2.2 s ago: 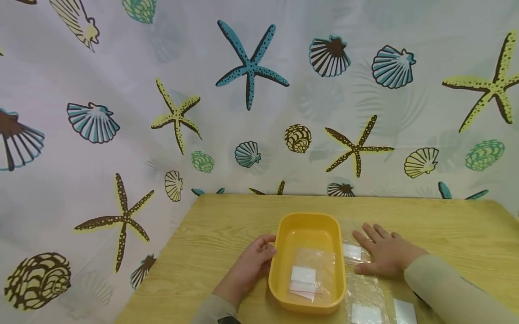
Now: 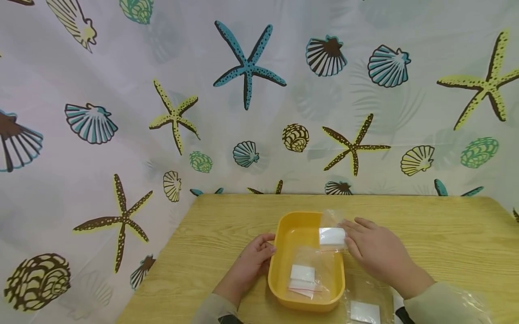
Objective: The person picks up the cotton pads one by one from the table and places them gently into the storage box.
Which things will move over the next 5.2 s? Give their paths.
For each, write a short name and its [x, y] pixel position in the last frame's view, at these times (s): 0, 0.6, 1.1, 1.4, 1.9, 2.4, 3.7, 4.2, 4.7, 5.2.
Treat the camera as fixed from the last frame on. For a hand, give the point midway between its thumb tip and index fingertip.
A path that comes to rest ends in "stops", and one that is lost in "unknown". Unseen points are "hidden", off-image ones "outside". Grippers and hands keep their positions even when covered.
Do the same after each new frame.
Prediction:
cotton pad in clear zip bag: [332, 234] [311, 241] [306, 268] stops
right hand: [320, 226] [302, 233] [296, 236] [299, 237] [301, 235] [303, 238] unknown

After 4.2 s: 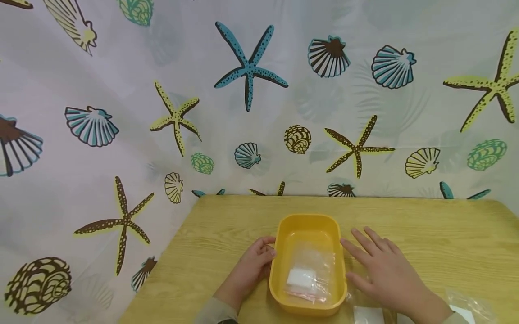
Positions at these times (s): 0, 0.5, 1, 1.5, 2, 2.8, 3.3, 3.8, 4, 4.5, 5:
cotton pad in clear zip bag: [367, 311] [367, 311] [367, 311] [367, 311] [365, 307] [365, 305] [365, 301] [367, 290] [365, 285] [369, 272] [362, 259]
right hand: [321, 248] [332, 254] [339, 273] [336, 281] [335, 284] [338, 284] [337, 283] [342, 275] [342, 272] [346, 261] [339, 248]

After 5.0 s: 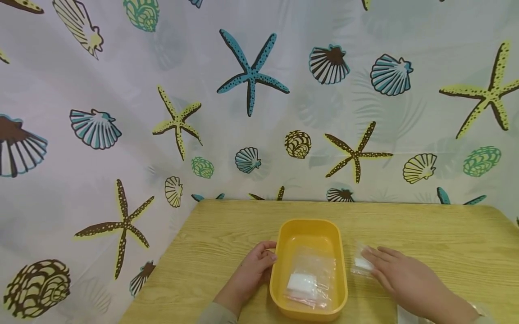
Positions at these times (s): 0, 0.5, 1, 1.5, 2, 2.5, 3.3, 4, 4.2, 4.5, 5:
cotton pad in clear zip bag: [363, 262] [347, 257] [324, 255] [310, 252] [306, 251] [313, 265] stops
right hand: [340, 252] [326, 246] [306, 246] [293, 244] [289, 244] [289, 248] [295, 250] [315, 254] [322, 257] [327, 260] [335, 262]

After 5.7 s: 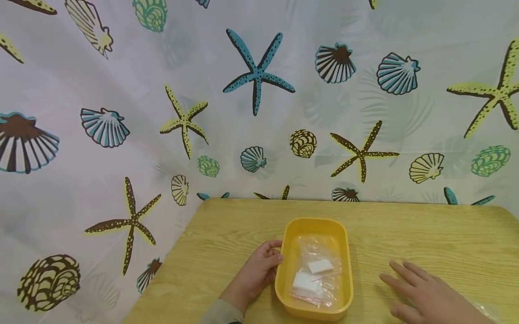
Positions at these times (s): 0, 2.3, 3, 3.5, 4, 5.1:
cotton pad in clear zip bag: hidden [415, 310] [415, 309] [406, 289] [386, 273] [326, 254]
right hand: [356, 279] [381, 298] [380, 296] [373, 280] [355, 263] [304, 245]

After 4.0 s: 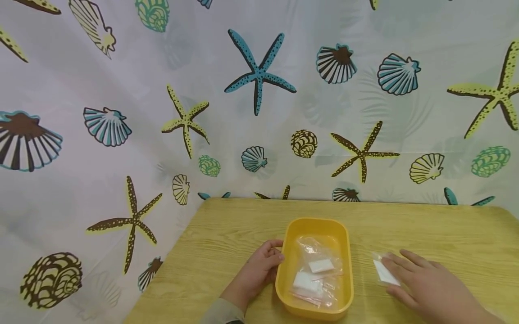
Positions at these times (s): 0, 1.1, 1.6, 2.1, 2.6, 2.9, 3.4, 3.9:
cotton pad in clear zip bag: [387, 272] [326, 253] [314, 250] [310, 250] [308, 262] stops
right hand: [355, 262] [304, 245] [292, 240] [290, 240] [293, 245] [297, 245] [307, 247] [324, 253]

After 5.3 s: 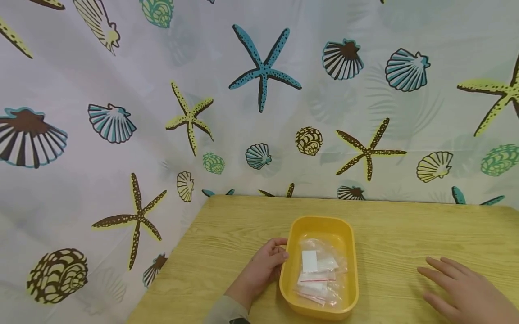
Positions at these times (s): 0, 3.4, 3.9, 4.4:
cotton pad in clear zip bag: hidden [475, 312] [468, 303] [460, 293]
right hand: [390, 271] [421, 307] unknown

